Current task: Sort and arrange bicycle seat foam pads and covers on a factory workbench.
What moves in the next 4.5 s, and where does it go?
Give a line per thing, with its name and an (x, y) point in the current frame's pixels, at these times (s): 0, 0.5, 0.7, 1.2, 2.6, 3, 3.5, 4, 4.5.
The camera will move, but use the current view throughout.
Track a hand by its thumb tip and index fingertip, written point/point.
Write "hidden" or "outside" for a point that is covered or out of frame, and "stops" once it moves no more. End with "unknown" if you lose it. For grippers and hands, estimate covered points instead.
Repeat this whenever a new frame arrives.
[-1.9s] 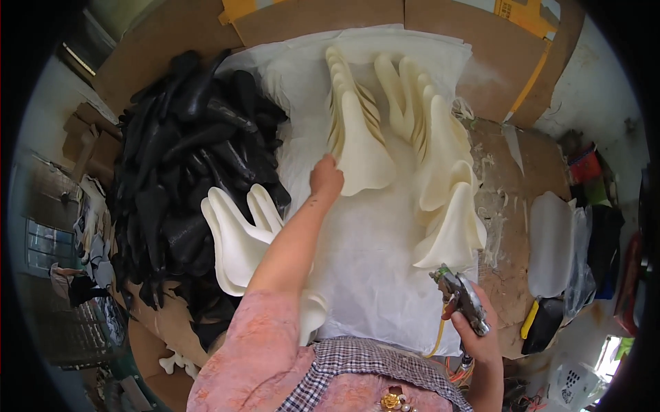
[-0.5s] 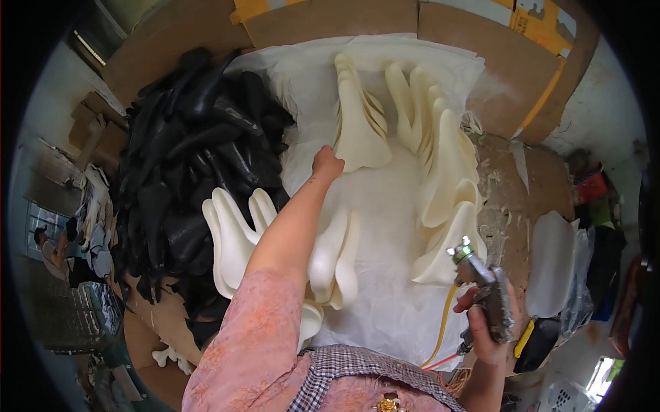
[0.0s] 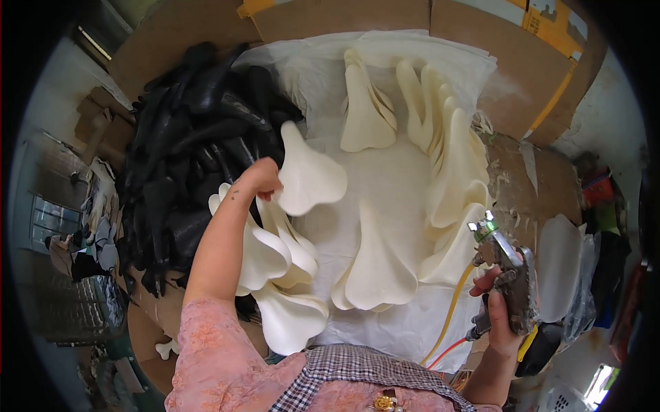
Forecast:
metal spray gun: (509, 273) (467, 273) (479, 263) (470, 268) (490, 288) (465, 318) outside (509, 400) (519, 388)
white foam seat pad: (307, 175) (329, 190) (329, 190) (329, 190) hidden hidden hidden hidden hidden
white foam seat pad: (364, 117) (364, 119) (328, 115) hidden hidden hidden hidden hidden hidden
white foam seat pad: hidden hidden (371, 102) (371, 126) hidden hidden hidden hidden hidden
white foam seat pad: hidden hidden hidden hidden (373, 115) (251, 196) (246, 272) stops
white foam seat pad: (454, 252) (454, 252) (454, 252) (454, 252) (454, 252) (454, 252) (454, 252) (457, 279) (461, 263)
left hand: (280, 188)/(274, 190) (344, 136)/(339, 135) (301, 130)/(299, 130) (356, 127)/(356, 120) (357, 124)/(356, 117) (221, 212)/(232, 185) (392, 251)/(396, 228) (421, 276)/(420, 264) (423, 258)/(425, 246)
right hand: (489, 295)/(510, 254) (455, 292)/(470, 258) (462, 281)/(480, 244) (455, 284)/(471, 253) (473, 306)/(492, 272) (454, 335)/(470, 299) outside/(491, 402) outside/(513, 388) (509, 399)/(525, 377)

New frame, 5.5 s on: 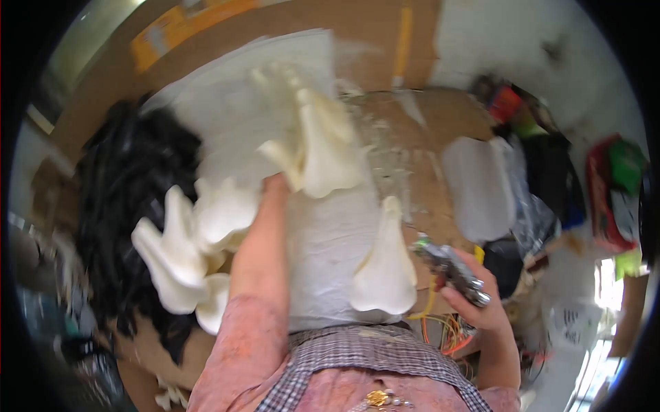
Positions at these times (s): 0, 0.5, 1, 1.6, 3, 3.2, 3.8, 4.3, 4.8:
metal spray gun: (454, 272) (447, 269) (471, 277) (504, 272) (488, 207) (474, 225) (487, 234) (486, 200) (471, 202)
white foam seat pad: (322, 160) (357, 163) (339, 175) (360, 164) (361, 207) (361, 207) (361, 207) hidden hidden
white foam seat pad: hidden hidden hidden hidden (296, 112) (324, 114) (367, 156) (374, 229) (374, 229)
bunch of white foam pads: hidden hidden hidden hidden (361, 116) (361, 116) (361, 116) (361, 116) (351, 105)
left hand: (328, 171)/(329, 178) (336, 188)/(331, 183) (332, 200)/(323, 196) (347, 183)/(340, 176) (279, 131)/(278, 126) (314, 128)/(315, 127) (339, 165)/(335, 168) (326, 144)/(320, 146) (331, 121)/(330, 118)
right hand: (447, 286)/(453, 248) (444, 284)/(450, 245) (460, 292)/(465, 258) (491, 292)/(499, 255) (471, 220)/(478, 188) (464, 235)/(469, 206) (475, 242)/(479, 215) (476, 211)/(478, 184) (462, 208)/(464, 188)

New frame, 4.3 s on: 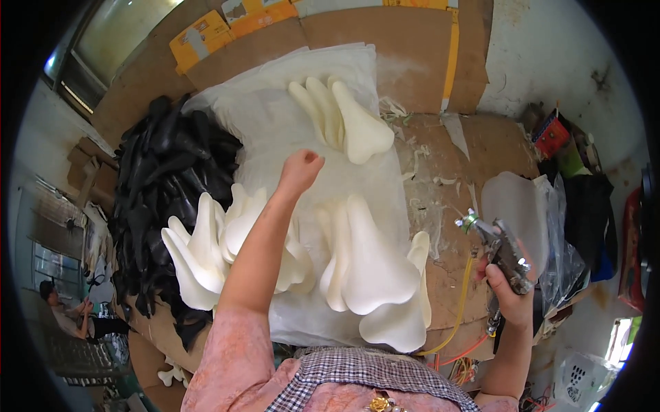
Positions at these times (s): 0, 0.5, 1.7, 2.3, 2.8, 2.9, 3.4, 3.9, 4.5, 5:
metal spray gun: (505, 252) (487, 247) (483, 222) (496, 200) (472, 183) (466, 162) (479, 220) (451, 264) hidden hidden
bunch of white foam pads: (349, 122) (352, 118) (337, 100) (313, 100) (288, 86) (236, 88) (304, 107) (292, 112) (333, 253) (368, 224)
left hand: (323, 163)/(317, 164) (332, 132)/(331, 129) (328, 112)/(323, 114) (309, 106)/(305, 105) (289, 97)/(287, 97) (242, 101)/(239, 100) (305, 114)/(301, 116) (286, 118)/(287, 116) (299, 258)/(311, 248) (298, 270)/(322, 243)
right hand: (493, 270)/(498, 233) (476, 259)/(481, 229) (468, 231)/(470, 205) (481, 211)/(480, 190) (460, 192)/(458, 178) (451, 173)/(449, 158) (466, 230)/(473, 209) (429, 302)/(439, 282) (419, 250)/(429, 237) (461, 226)/(453, 210)

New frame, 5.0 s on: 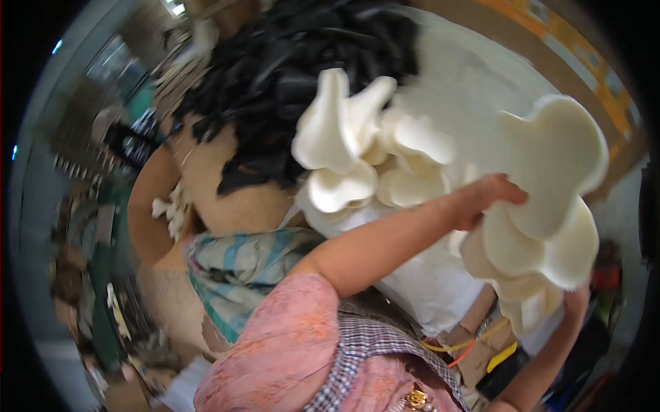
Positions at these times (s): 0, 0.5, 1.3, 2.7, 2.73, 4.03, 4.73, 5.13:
white foam seat pad: (325, 129) (325, 129) (338, 128) hidden hidden hidden hidden hidden
bunch of white foam pads: (536, 211) (108, 159) (177, 202) stops
bunch of white foam pads: (371, 154) (371, 154) (391, 156) (440, 97) (437, 87) hidden hidden hidden
bunch of white foam pads: hidden hidden hidden hidden hidden (406, 193) (392, 204) (425, 161)
white foam seat pad: hidden hidden hidden (290, 128) (290, 128) (308, 114) (373, 110) (311, 94)
left hand: (525, 198)/(529, 195) (52, 207)/(64, 198) (314, 151)/(331, 157) (426, 125)/(417, 108) (418, 116)/(409, 98) (311, 144)/(303, 124) (375, 137)/(370, 130) (350, 120)/(355, 103)
right hand: (565, 264)/(564, 252) (137, 130)/(148, 114) (496, 241)/(500, 235) (472, 147)/(485, 119) (468, 142)/(482, 114) (463, 179)/(454, 186) (424, 165)/(422, 166) (403, 161)/(409, 138)

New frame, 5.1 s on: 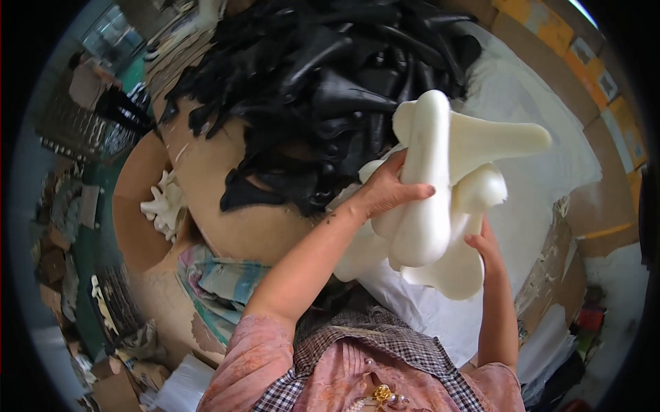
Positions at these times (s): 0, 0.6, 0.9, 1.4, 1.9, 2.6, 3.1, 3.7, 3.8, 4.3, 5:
striped woven sack: (219, 288) (219, 288) (219, 288) (236, 293) (215, 332) (228, 321) (236, 302) stops
bunch of white foam pads: (449, 191) (124, 174) (167, 212) stops
white foam seat pad: hidden hidden hidden hidden hidden (231, 314) (247, 305) (258, 302) (277, 324) (292, 344) (246, 343)
stack of white foam pads: hidden hidden hidden hidden hidden hidden hidden hidden (251, 302) (248, 289) (236, 268)
left hand: (430, 193)/(423, 154) (76, 283)/(76, 283) (221, 331)/(225, 330) (274, 325)/(258, 334) (216, 358)/(201, 361) (204, 340)/(210, 337) (246, 312)/(247, 310) (268, 313)/(272, 307) (272, 330)/(272, 323) (291, 348)/(289, 338) (245, 346)/(242, 336)
right hand: (466, 239)/(466, 200) (137, 170)/(152, 141) (272, 222)/(277, 212) (274, 273)/(273, 271) (262, 301)/(256, 298) (200, 268)/(194, 268) (210, 274)/(208, 273) (240, 286)/(237, 281) (244, 287)/(240, 280) (250, 287)/(235, 292) (228, 281)/(215, 251)

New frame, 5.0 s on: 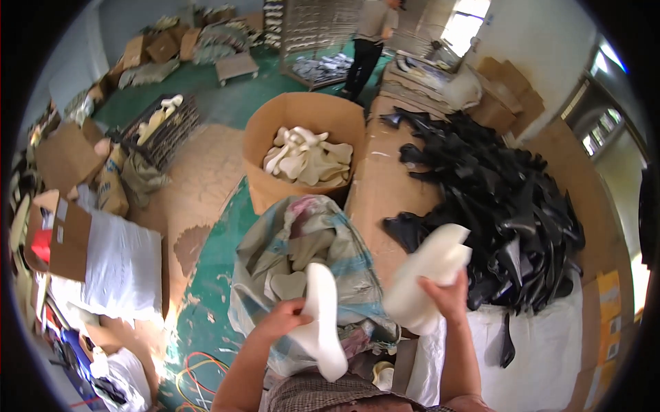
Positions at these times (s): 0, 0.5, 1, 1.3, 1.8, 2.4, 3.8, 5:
striped woven sack: (309, 273) (309, 273) (309, 273) (309, 273) (309, 273) (309, 273) (311, 283) (304, 320)
white foam seat pad: (321, 321) (507, 365) (528, 366) (529, 376) (531, 376) (533, 376) (533, 376) hidden
stack of white foam pads: (428, 278) (540, 354) (545, 350) (545, 350) (545, 350) (545, 350) (545, 350) hidden
left hand: (311, 321)/(315, 313) (498, 356)/(505, 354) (529, 359)/(531, 356) (509, 346)/(506, 337) (491, 344)/(486, 344) (477, 355)/(482, 349) (282, 334)/(276, 325) (267, 307)/(266, 301)
right hand: (423, 280)/(441, 257) (552, 345)/(558, 356) (560, 355)/(560, 360) (534, 370)/(535, 368) (506, 357)/(508, 353) (504, 370)/(511, 356) (312, 323)/(315, 311) (295, 369)/(295, 375)

